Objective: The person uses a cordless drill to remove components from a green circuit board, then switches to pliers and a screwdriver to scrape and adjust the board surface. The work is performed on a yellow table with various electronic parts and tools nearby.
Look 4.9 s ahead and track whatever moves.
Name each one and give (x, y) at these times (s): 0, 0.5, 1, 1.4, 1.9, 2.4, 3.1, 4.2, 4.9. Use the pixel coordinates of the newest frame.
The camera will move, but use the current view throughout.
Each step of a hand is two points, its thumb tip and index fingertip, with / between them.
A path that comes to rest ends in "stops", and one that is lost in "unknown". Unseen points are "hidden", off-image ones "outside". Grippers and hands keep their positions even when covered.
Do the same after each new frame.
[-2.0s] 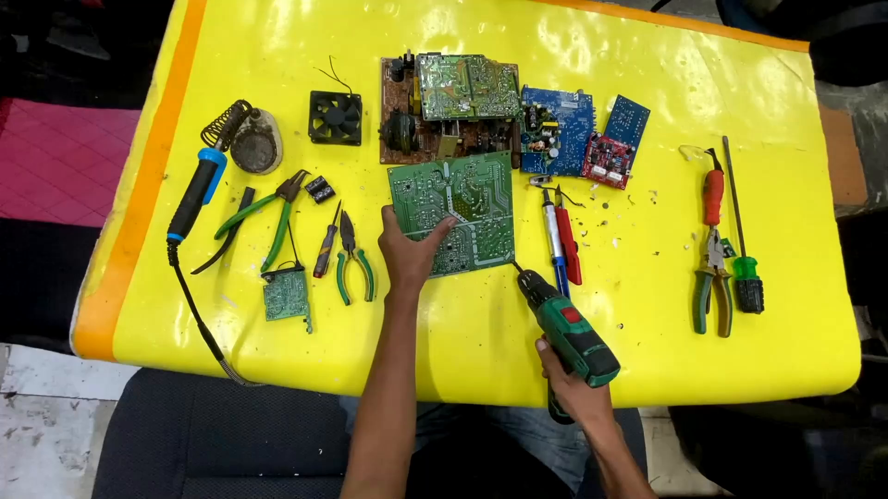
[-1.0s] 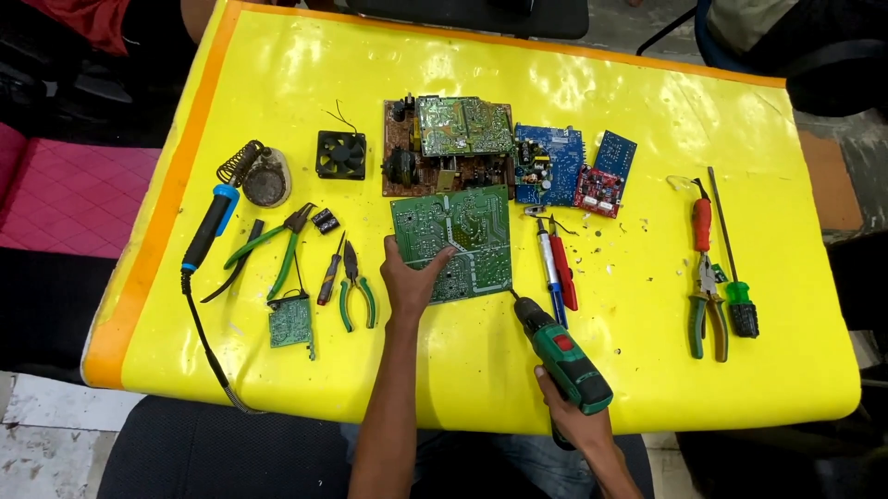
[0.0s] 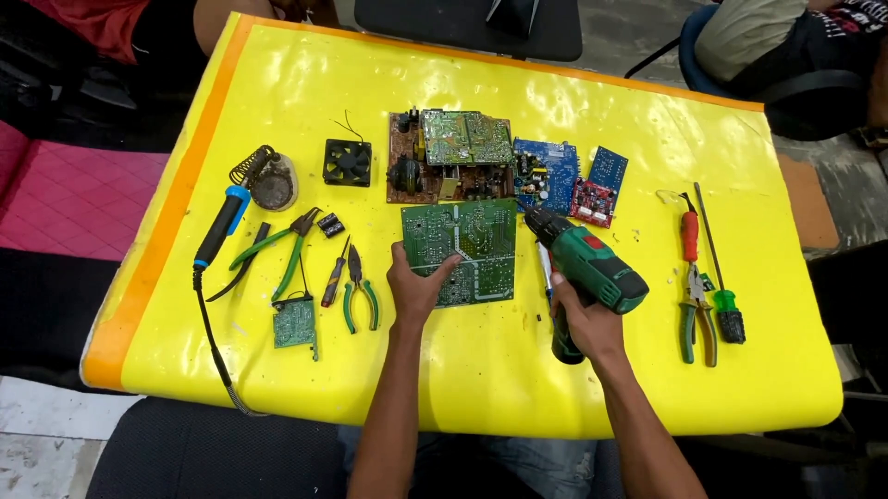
right hand: (554, 276)/(549, 315) (558, 272)/(556, 310) (565, 260)/(573, 304) (563, 260)/(573, 300) (561, 261)/(572, 299) (563, 268)/(570, 308) (566, 274)/(568, 311) (560, 272)/(566, 306) (546, 293)/(549, 321)

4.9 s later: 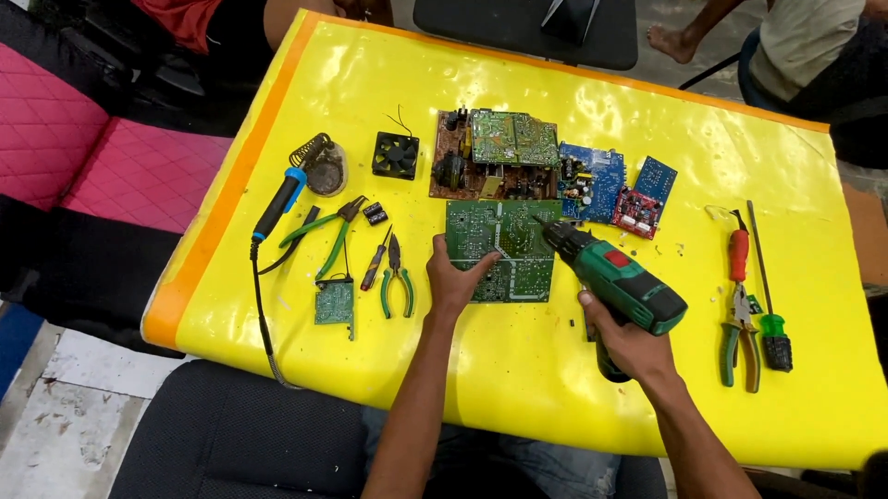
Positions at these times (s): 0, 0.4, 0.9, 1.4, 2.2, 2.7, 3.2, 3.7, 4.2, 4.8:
large green circuit board: (502, 251) (503, 250) (503, 249) (504, 249) (503, 250) (502, 248) (500, 249) (497, 243) (494, 234) (480, 227)
green and black cordless drill: (620, 281) (552, 258) (528, 241) (522, 230) (511, 229) (511, 227) (511, 233) (563, 299) (527, 354) (509, 353)
left hand: (493, 258)/(454, 239) (492, 257)/(454, 238) (493, 253)/(455, 235) (493, 255)/(454, 237) (496, 253)/(455, 234) (491, 254)/(452, 235) (494, 252)/(456, 233) (460, 232)/(459, 237) (454, 235)/(446, 247) (439, 236)/(442, 238)
right hand: (584, 293)/(584, 323) (522, 280)/(531, 302) (500, 261)/(510, 291) (507, 258)/(506, 235) (492, 249)/(527, 270) (494, 249)/(532, 270) (503, 258)/(532, 273) (534, 321)/(543, 345) (504, 373)/(508, 375) (483, 357)/(493, 384)

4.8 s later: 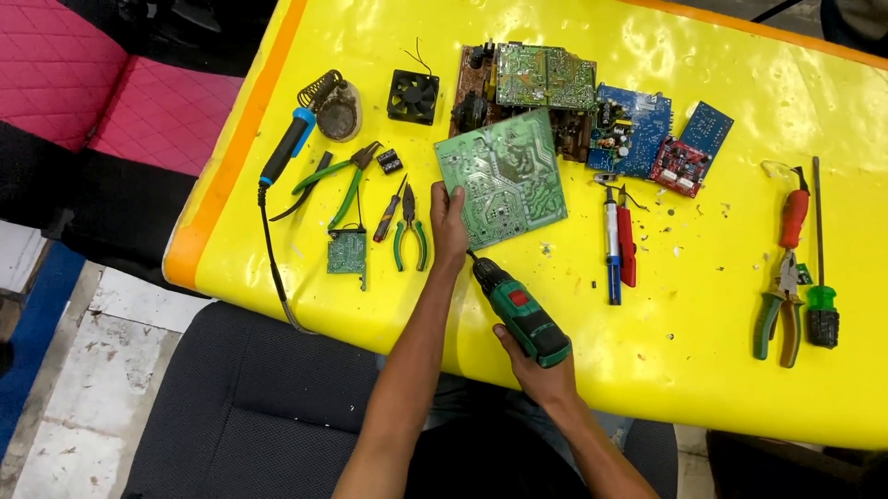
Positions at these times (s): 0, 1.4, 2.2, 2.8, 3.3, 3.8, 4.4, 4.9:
large green circuit board: (501, 180) (510, 182) (512, 186) (513, 186) stops
green and black cordless drill: (523, 315) (507, 318) (503, 321) (572, 300) (586, 205) (588, 197) stops
left hand: (456, 189)/(460, 191) (461, 190)/(461, 201) (463, 192)/(445, 181) (467, 190)/(474, 183) (466, 188)/(476, 192) stops
right hand: (495, 317)/(505, 345) (487, 342)/(501, 343) (484, 341)/(501, 335) (543, 314)/(541, 319) (552, 216)/(539, 253) (551, 206)/(542, 250) (552, 208)/(549, 249) (555, 209)/(550, 245)

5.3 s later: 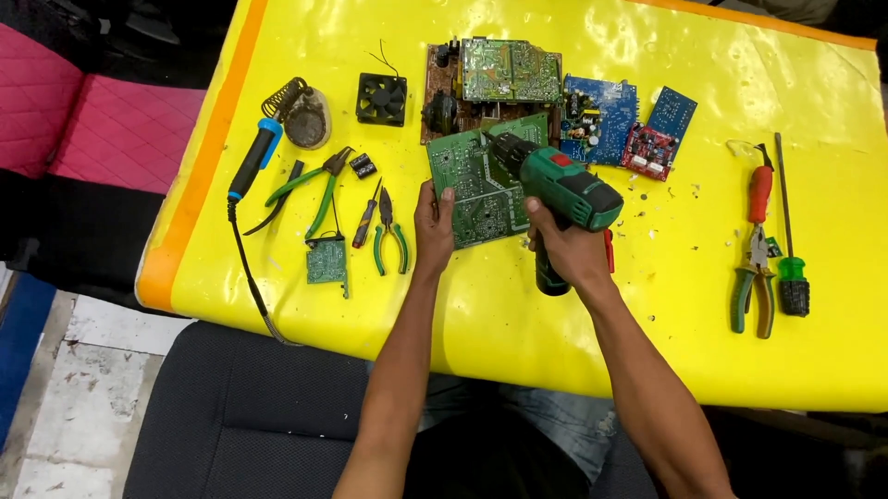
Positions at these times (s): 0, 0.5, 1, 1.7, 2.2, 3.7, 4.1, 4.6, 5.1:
green and black cordless drill: (563, 184) (582, 288) (579, 289) (573, 291) (572, 292) (523, 307) (516, 306) (511, 309) (509, 309)
left hand: (443, 191)/(452, 186) (440, 186)/(449, 181) (441, 186)/(449, 183) (442, 186)/(451, 181) (443, 187)/(452, 183) (445, 187)/(453, 180) (441, 195)/(448, 185) (439, 199)/(444, 184) (441, 190)/(423, 180)
right hand: (530, 197)/(528, 238) (554, 295)/(548, 325) (552, 295)/(541, 304) (541, 299)/(537, 332) (538, 301)/(536, 331) (499, 317)/(498, 335) (489, 318)/(492, 335) (483, 323)/(486, 333) (482, 329)/(487, 320)

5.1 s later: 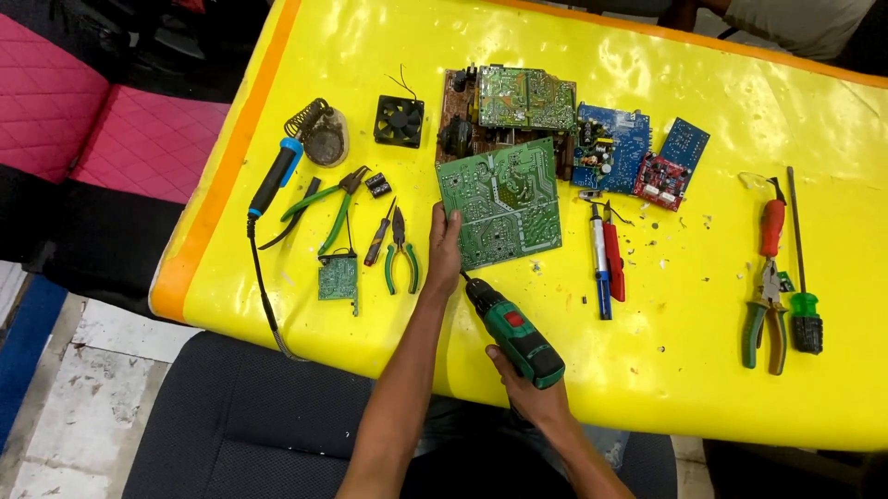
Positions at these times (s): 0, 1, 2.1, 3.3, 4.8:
green and black cordless drill: (518, 335) (515, 338) (547, 253) (525, 222) (528, 226)
left hand: (454, 214)/(436, 202) (456, 214)/(438, 203) (461, 217)/(445, 191) stops
right hand: (490, 355)/(495, 346) (487, 356)/(496, 355) (513, 268)/(512, 298) (495, 241)/(499, 267) (502, 248)/(501, 249)

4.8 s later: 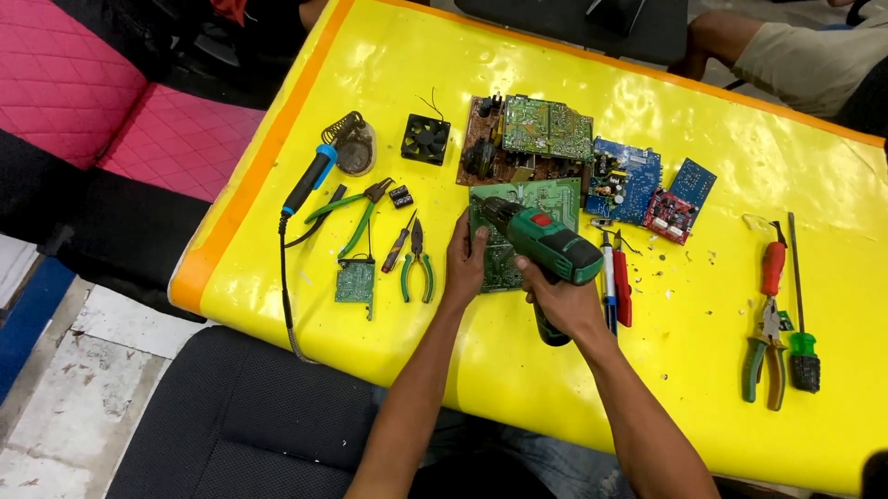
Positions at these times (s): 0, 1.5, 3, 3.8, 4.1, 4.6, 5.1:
green and black cordless drill: (547, 243) (654, 312) (634, 345) (668, 257) (658, 240) stops
right hand: (521, 261)/(519, 263) (625, 313)/(607, 331) (604, 345)/(596, 378) (634, 262)/(620, 288) (624, 244)/(612, 267) (628, 240)/(614, 265) (626, 242)/(617, 281)

